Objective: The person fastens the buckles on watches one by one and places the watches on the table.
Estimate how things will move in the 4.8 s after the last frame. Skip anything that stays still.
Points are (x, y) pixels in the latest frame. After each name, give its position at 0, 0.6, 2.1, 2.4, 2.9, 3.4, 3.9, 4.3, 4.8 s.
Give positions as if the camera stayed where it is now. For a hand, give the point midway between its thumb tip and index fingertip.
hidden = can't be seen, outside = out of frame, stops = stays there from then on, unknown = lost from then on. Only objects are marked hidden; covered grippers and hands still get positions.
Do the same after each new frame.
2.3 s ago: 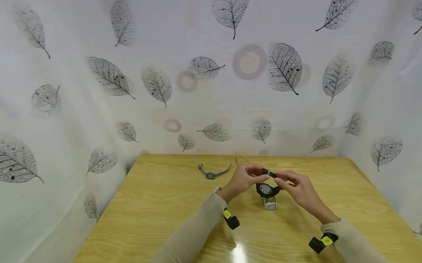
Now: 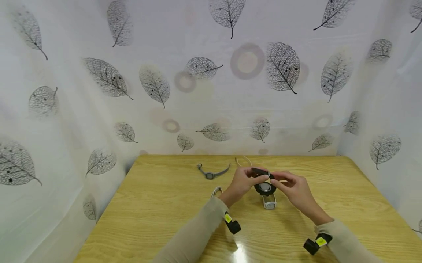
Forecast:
right hand: (272, 178) (274, 168) (266, 163) (268, 163) (277, 161) (276, 162) (273, 162) (270, 163) (266, 167)

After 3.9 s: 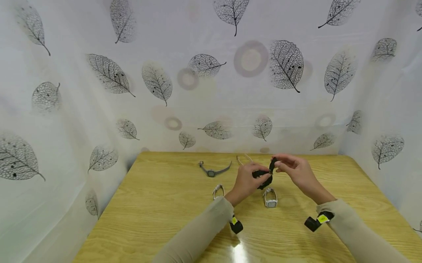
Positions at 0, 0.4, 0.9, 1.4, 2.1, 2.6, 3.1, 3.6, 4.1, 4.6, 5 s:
black digital watch: (265, 178) (263, 178) (262, 178) (261, 179) (259, 178) (259, 180) (257, 181) stops
left hand: (271, 173) (268, 172) (267, 171) (265, 174) (264, 174) (263, 175) (262, 175) (263, 174) (256, 175) (252, 173) (253, 173)
right hand: (275, 160) (272, 162) (268, 165) (268, 165) (266, 167) (264, 168) (265, 170) (263, 168) (264, 166) (263, 166) (260, 172)

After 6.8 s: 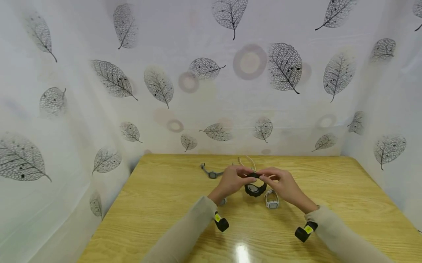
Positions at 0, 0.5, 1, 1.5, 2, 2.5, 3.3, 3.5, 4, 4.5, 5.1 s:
black digital watch: (256, 186) (256, 187) (257, 186) (258, 181) (255, 174) (261, 172) (281, 169) stops
left hand: (256, 177) (256, 177) (255, 174) (253, 180) (250, 172) (257, 168) (277, 168) (278, 168) (280, 168) (279, 167) (278, 165)
right hand: (259, 176) (261, 177) (262, 175) (264, 171) (263, 171) (269, 170) (288, 166) (290, 166) stops

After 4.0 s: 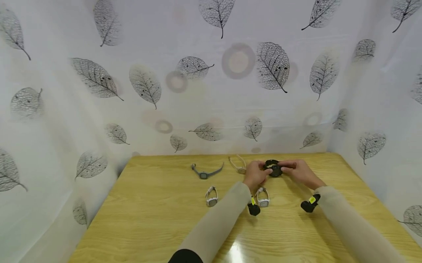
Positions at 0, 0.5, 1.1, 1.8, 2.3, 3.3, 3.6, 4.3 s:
left hand: (270, 167) (269, 166) (268, 164) (257, 165) (244, 161) (234, 161) stops
right hand: (279, 166) (280, 166) (282, 165) (284, 164) (272, 160) (252, 159) (247, 159) (242, 161)

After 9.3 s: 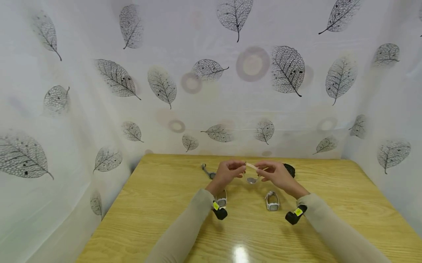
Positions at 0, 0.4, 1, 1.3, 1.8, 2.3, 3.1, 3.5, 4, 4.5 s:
right hand: (255, 169) (254, 170) (254, 171) (253, 171) (250, 170) (251, 171) (250, 171) (251, 174) (249, 173) (247, 173)

